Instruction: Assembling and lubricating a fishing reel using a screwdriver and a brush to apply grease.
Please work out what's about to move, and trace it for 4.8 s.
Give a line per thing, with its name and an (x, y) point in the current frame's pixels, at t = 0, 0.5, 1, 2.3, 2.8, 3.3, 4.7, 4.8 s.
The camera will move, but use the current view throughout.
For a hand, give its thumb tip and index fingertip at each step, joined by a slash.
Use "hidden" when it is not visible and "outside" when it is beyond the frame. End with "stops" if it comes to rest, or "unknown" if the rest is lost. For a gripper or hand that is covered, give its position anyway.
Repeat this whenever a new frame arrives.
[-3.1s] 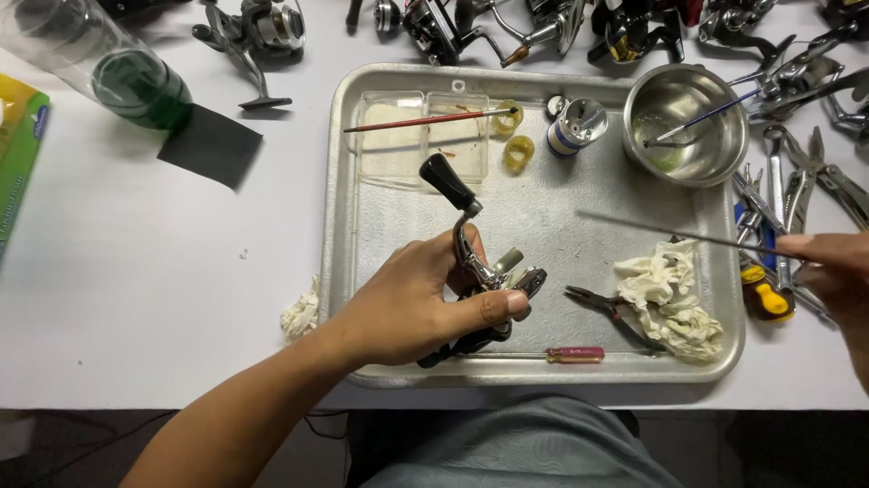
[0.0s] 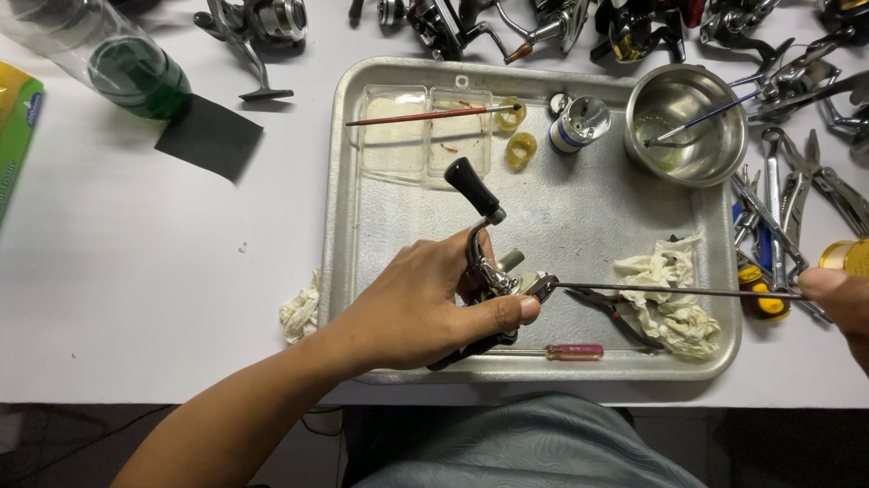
silver and black spinning reel: (492, 287) (490, 279) (491, 279) (491, 277) (490, 272) (473, 243) (467, 213) (470, 214)
long screwdriver with clear and red handle: hidden (738, 292) (738, 297) (765, 290) hidden hidden (681, 297) (681, 295)
left hand: (534, 305)/(475, 290) (534, 299)/(473, 282) (537, 296)/(473, 282) (537, 297)/(475, 284) (537, 291)/(481, 279) (513, 265)/(459, 228) (495, 232)/(449, 217) (497, 232)/(452, 219)

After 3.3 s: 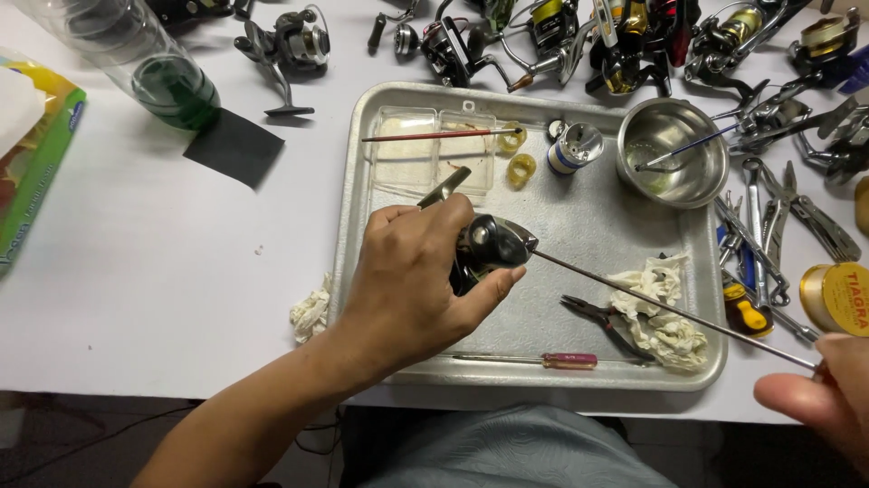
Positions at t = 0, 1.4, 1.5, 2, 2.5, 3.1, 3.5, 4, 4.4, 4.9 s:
silver and black spinning reel: (481, 249) (476, 222) (479, 223) (491, 232) (497, 235) (500, 235) (499, 230) (476, 215) (544, 271) (634, 253)
long screwdriver with clear and red handle: hidden (661, 303) (660, 301) (632, 304) (614, 298) (607, 300) (605, 296) (566, 236) (590, 240) (590, 240)
left hand: (517, 271)/(468, 236) (501, 241)/(460, 225) (502, 241)/(462, 227) (508, 245)/(476, 241) (513, 253)/(485, 251) (513, 252)/(483, 253) (514, 248)/(483, 249) (496, 242)/(453, 217) (514, 278)/(502, 302) (578, 324)/(579, 330)

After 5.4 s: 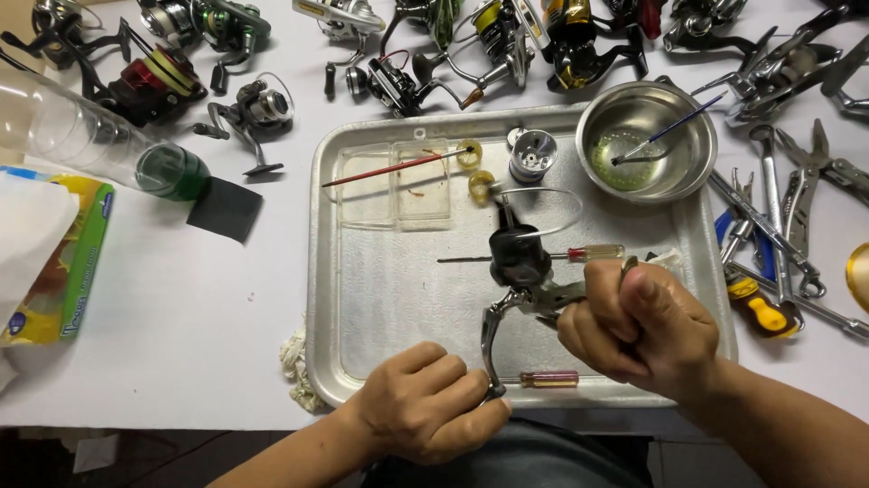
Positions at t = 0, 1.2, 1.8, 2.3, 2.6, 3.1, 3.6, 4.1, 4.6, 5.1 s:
silver and black spinning reel: (523, 275) (503, 279) (493, 286) (494, 281) (497, 281) (486, 287) (489, 287) (495, 281) (487, 279) (483, 285)
left hand: (496, 409)/(504, 403) (414, 286)/(402, 283) (435, 314)/(427, 305) (471, 416)/(456, 387) (412, 287)/(403, 286) (417, 315)/(417, 304) (457, 434)/(447, 408) (412, 320)/(399, 306) (416, 360)/(415, 338) (435, 323)/(436, 269)
right hand: (632, 282)/(623, 339) (587, 308)/(583, 356) (571, 314)/(569, 362) (568, 314)/(565, 362) (573, 314)/(567, 361) (564, 317)/(564, 365) (561, 311)/(561, 358) (566, 309)/(565, 356) (566, 310)/(566, 358) (569, 342)/(570, 378)

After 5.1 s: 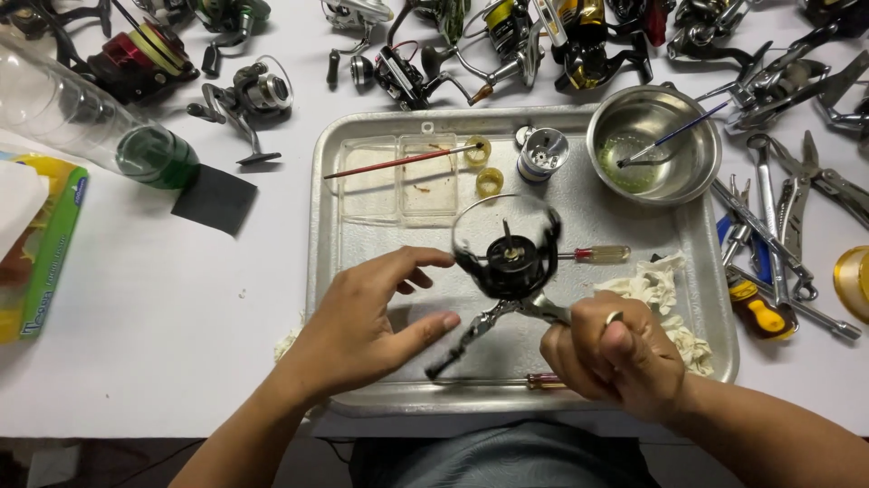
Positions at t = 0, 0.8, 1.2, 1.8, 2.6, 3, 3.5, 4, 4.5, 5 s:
silver and black spinning reel: (515, 279) (486, 326) (493, 341) (482, 326) (454, 298) (438, 289) (439, 284) (449, 299) (456, 304) (462, 309)
silver and blue reel spool: (542, 155) (542, 155) (542, 155) (542, 155) (542, 155) (545, 158) (577, 186) (582, 255) (544, 273) (531, 283)
left hand: (455, 320)/(454, 264) (480, 375)/(487, 299) (487, 382)/(498, 312) (478, 360)/(490, 295) (451, 319)/(460, 267) (433, 309)/(445, 258) (429, 304)/(431, 253) (452, 320)/(451, 268) (465, 327)/(455, 283) (469, 324)/(459, 283)
right hand: (614, 337)/(603, 376) (584, 293)/(568, 304) (582, 283)/(564, 299) (569, 277)/(550, 294) (544, 195)/(570, 109) (536, 187)/(539, 127) (550, 206)/(568, 152) (566, 269)/(589, 218) (534, 275)/(548, 243) (528, 291)/(542, 255)

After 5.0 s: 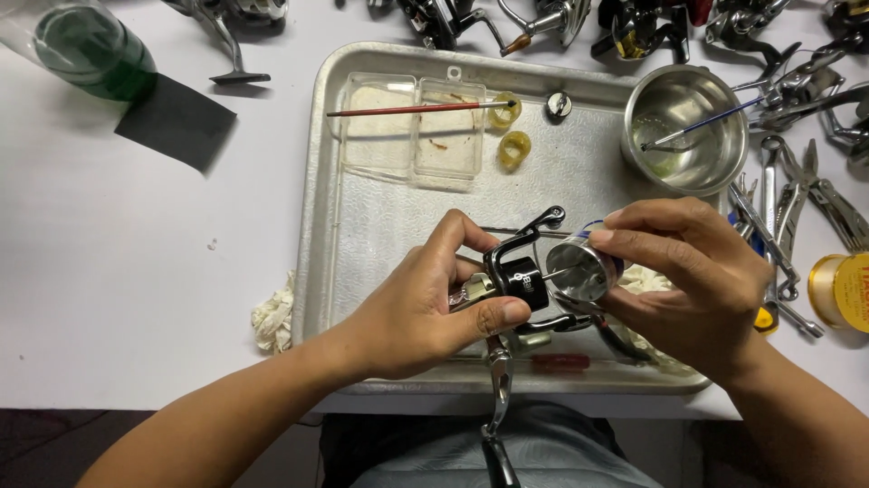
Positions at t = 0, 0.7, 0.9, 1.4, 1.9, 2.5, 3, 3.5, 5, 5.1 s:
silver and black spinning reel: (505, 289) (504, 289) (503, 289) (502, 296) (503, 294) (500, 296) (503, 302) (502, 293) (530, 276) (532, 276)
silver and blue reel spool: (585, 267) (570, 270) (570, 273) (588, 279) (600, 285) (601, 293) (565, 303) (560, 291) (548, 276) (550, 276)
left hand: (522, 309)/(496, 259) (520, 308)/(492, 262) (519, 307)/(492, 262) (511, 303)/(491, 275) (510, 300)/(496, 278) (506, 306)/(500, 275) (513, 318)/(507, 276) (516, 319)/(507, 260) (518, 319)/(523, 241) (517, 318)/(526, 240)
right hand: (577, 275)/(602, 237) (571, 277)/(587, 244) (573, 269)/(584, 250) (593, 280)/(582, 261) (597, 294)/(585, 262) (616, 337)/(637, 288) (598, 343)/(603, 317) (584, 334)/(600, 299) (606, 317)/(599, 263) (607, 316)/(601, 264)

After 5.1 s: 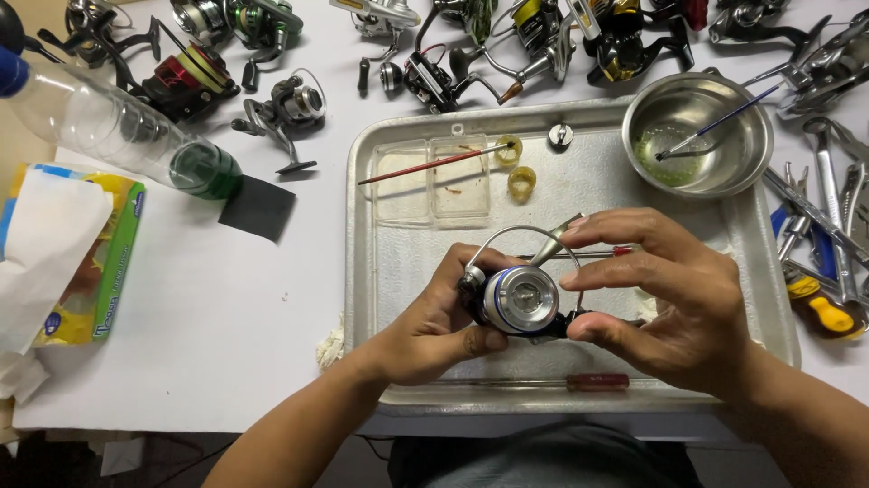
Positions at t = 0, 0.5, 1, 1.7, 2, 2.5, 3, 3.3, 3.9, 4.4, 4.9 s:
silver and black spinning reel: (511, 301) (516, 309) (516, 309) (516, 313) (504, 327) (500, 328) (494, 329) (491, 321) (469, 297) (469, 302) (471, 292)
silver and blue reel spool: (521, 300) (527, 308) (526, 310) (523, 314) (510, 336) (507, 335) (504, 335) (500, 323) (473, 278) (486, 290) (489, 271)
small black and silver drag knob: (559, 136) (559, 136) (559, 136) (559, 136) (559, 136) (559, 136) (559, 136) (559, 136) (559, 136) (560, 141) (593, 221)
left hand: (503, 339)/(508, 269) (488, 325)/(529, 271) (485, 314)/(529, 275) (482, 313)/(529, 282) (517, 380)/(529, 309) (512, 377)/(523, 313) (506, 376)/(519, 310) (504, 364)/(512, 302) (479, 316)/(474, 258) (485, 322)/(485, 273) (459, 292)/(482, 266)
right hand: (574, 331)/(569, 284) (577, 343)/(576, 291) (576, 355)/(577, 297) (567, 366)/(576, 304) (545, 391)/(557, 319) (576, 211)/(574, 191) (471, 154)/(461, 143) (455, 152)/(452, 135) (587, 125)/(564, 119) (570, 129)/(575, 132) (609, 224)/(601, 213)

